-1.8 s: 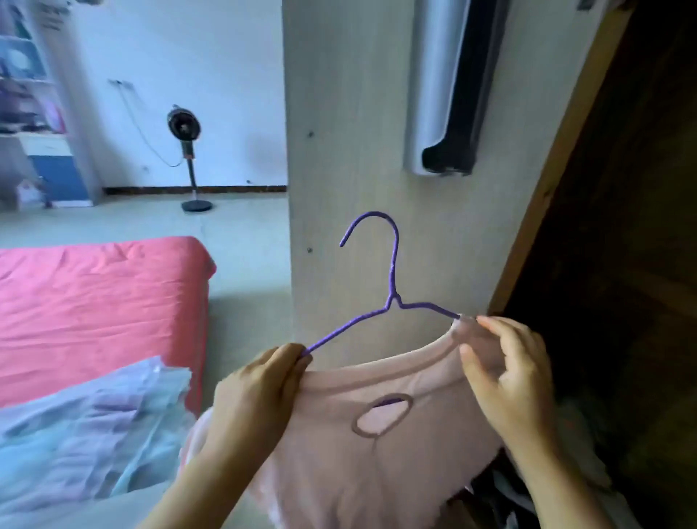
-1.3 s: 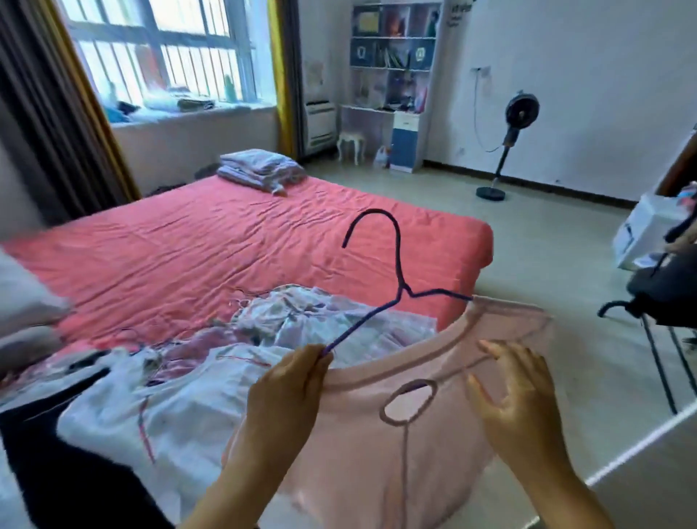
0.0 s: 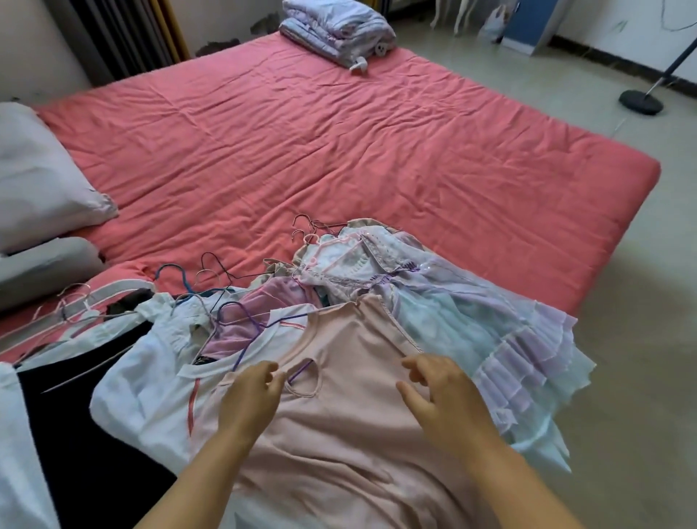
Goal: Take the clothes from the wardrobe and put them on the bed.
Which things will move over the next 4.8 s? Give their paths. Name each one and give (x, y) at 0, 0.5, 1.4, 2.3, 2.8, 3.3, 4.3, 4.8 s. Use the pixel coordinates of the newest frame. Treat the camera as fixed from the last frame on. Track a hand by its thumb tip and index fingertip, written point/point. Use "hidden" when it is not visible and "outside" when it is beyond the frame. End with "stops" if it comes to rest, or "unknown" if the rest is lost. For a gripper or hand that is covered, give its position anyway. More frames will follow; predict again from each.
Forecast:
left hand: (281, 372)/(277, 365) outside/(560, 515) unknown
right hand: (397, 375)/(397, 357) outside unknown

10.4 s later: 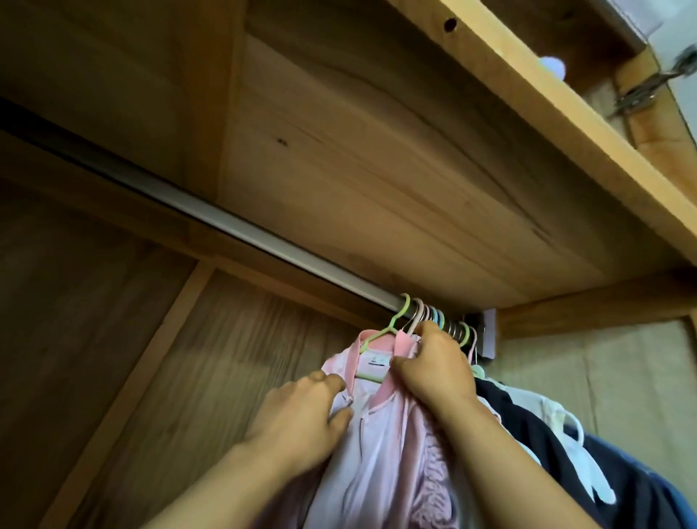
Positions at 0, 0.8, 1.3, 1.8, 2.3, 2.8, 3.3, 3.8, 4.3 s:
pink satin jacket on green hanger: (381, 453) (360, 433) (362, 464) hidden hidden hidden hidden hidden hidden
left hand: (356, 393)/(355, 367) (352, 345)/(350, 309) (378, 309)/(361, 300) outside unknown
right hand: (400, 355)/(415, 340) (413, 333)/(428, 332) (422, 349)/(456, 358) outside unknown

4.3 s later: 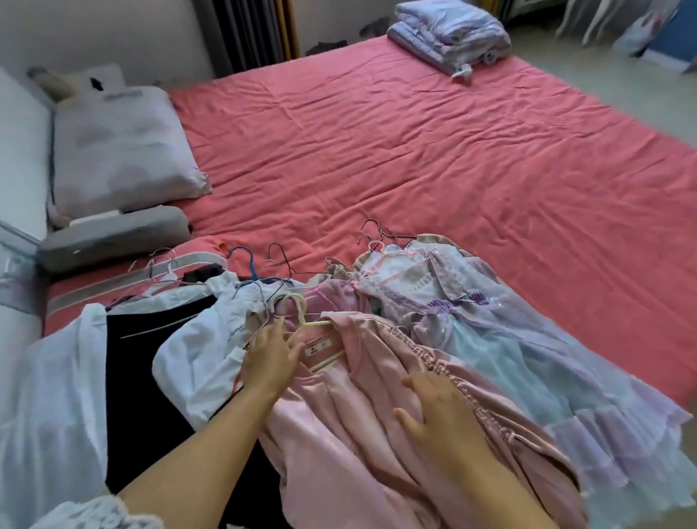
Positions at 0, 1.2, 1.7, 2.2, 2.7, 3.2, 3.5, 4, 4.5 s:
pink satin jacket on green hanger: (376, 431) outside outside hidden hidden hidden hidden hidden hidden
left hand: (301, 337)/(286, 319) outside unknown
right hand: (395, 415)/(398, 387) outside unknown

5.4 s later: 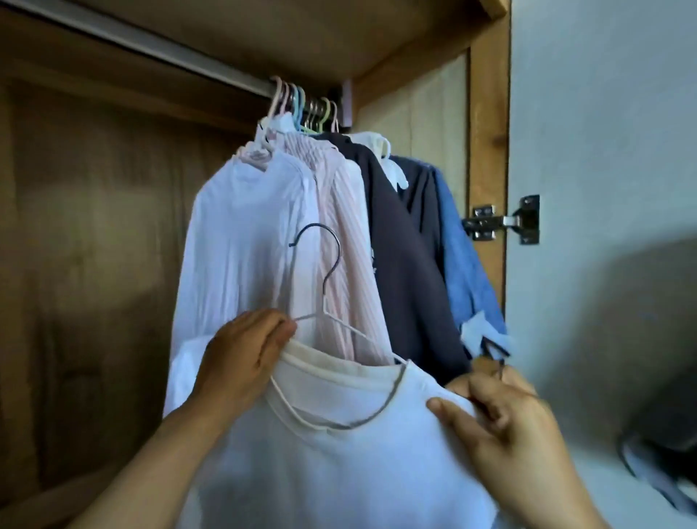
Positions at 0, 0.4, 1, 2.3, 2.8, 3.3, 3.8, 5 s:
white sweatshirt on wire hanger: (338, 469) outside hidden hidden hidden hidden hidden hidden
left hand: (293, 319)/(290, 328) (456, 528)/outside unknown
right hand: (434, 413)/(433, 385) outside unknown

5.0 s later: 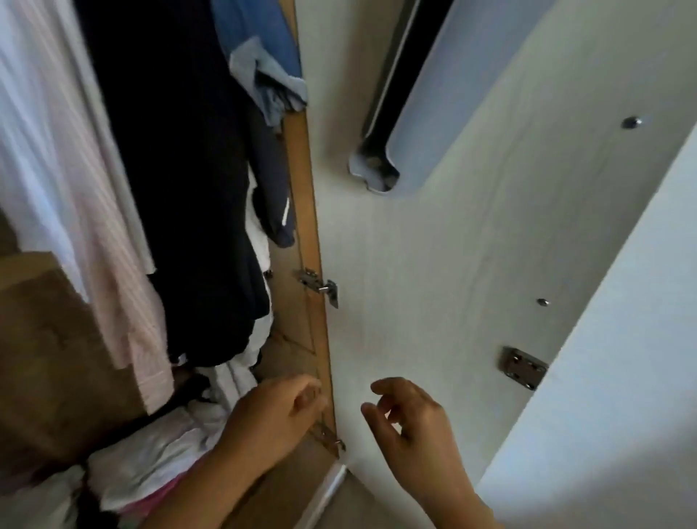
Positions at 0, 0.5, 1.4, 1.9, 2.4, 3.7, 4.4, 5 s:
white long-sleeved shirt on pink plastic hanger: (33, 153) (33, 153) (33, 153) outside outside (234, 225) outside outside
left hand: (327, 392)/(325, 378) (149, 215)/(130, 178) outside outside outside (80, 11)/(60, 4) (604, 436)/(549, 384) unknown
right hand: (359, 405)/(362, 391) (191, 204)/(193, 171) outside outside outside (205, 59)/(255, 60) outside unknown

